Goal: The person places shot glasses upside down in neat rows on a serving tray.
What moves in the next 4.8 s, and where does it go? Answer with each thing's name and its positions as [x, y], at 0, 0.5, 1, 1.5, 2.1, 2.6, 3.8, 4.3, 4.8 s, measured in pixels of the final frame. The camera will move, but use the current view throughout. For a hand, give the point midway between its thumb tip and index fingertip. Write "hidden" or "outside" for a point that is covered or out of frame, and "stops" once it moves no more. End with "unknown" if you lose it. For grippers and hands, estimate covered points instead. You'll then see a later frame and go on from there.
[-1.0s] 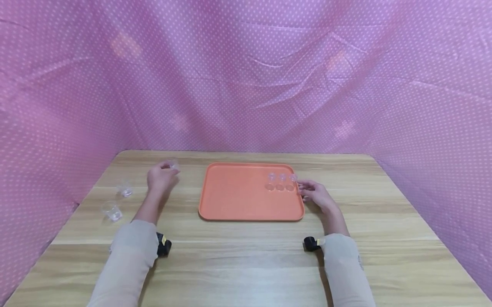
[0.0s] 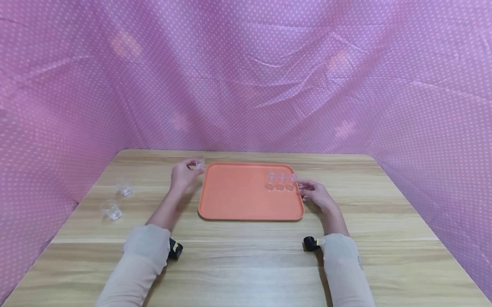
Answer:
clear shot glass: [200, 164] [217, 165] [233, 168] [247, 171] [251, 174] [253, 174] [258, 181] stops
left hand: [198, 165] [214, 166] [232, 169] [245, 175] [246, 179] [244, 174] [258, 175] stops

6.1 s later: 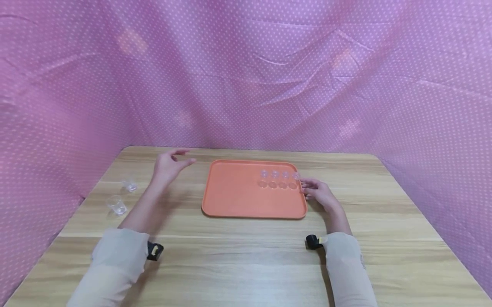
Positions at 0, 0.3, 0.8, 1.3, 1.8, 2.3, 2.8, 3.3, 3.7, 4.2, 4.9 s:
clear shot glass: [119, 207] [119, 207] [119, 207] [119, 207] [119, 207] [117, 206] [118, 206] [118, 207] [122, 206] [135, 198] [159, 185]
left hand: [188, 155] [157, 158] [118, 180] [113, 195] [113, 202] [118, 206] [119, 207] [118, 208] [123, 208] [136, 201] [160, 187]

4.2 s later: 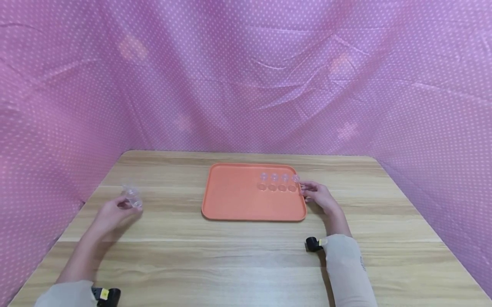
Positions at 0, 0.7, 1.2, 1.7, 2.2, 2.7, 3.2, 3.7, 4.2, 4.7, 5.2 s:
clear shot glass: [135, 201] [159, 188] [176, 183] [192, 178] [206, 175] [217, 173] [231, 174] [237, 178] [238, 178] [244, 179] [250, 180]
left hand: [136, 205] [160, 190] [176, 185] [192, 180] [205, 177] [215, 176] [228, 177] [235, 178] [234, 173] [245, 169] [250, 173]

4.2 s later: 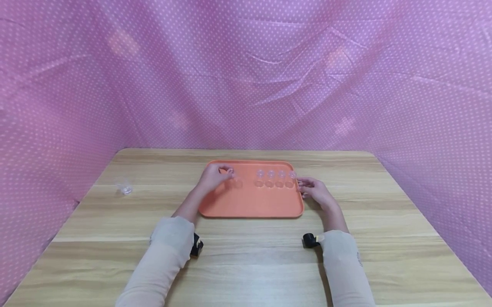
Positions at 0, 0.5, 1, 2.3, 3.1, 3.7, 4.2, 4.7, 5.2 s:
clear shot glass: [235, 177] [242, 177] [247, 178] stops
left hand: [231, 172] [242, 167] [247, 171] [237, 166] [158, 160] [119, 175] [125, 184] [125, 188] [124, 190]

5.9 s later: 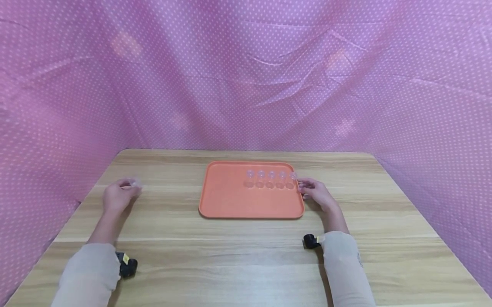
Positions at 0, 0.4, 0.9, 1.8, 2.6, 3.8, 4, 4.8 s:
clear shot glass: [135, 182] [149, 177] [164, 174] [193, 168] [220, 169] [233, 177] [236, 178] [238, 178]
left hand: [135, 186] [148, 179] [162, 176] [193, 170] [217, 171] [231, 171] [235, 172] [237, 173]

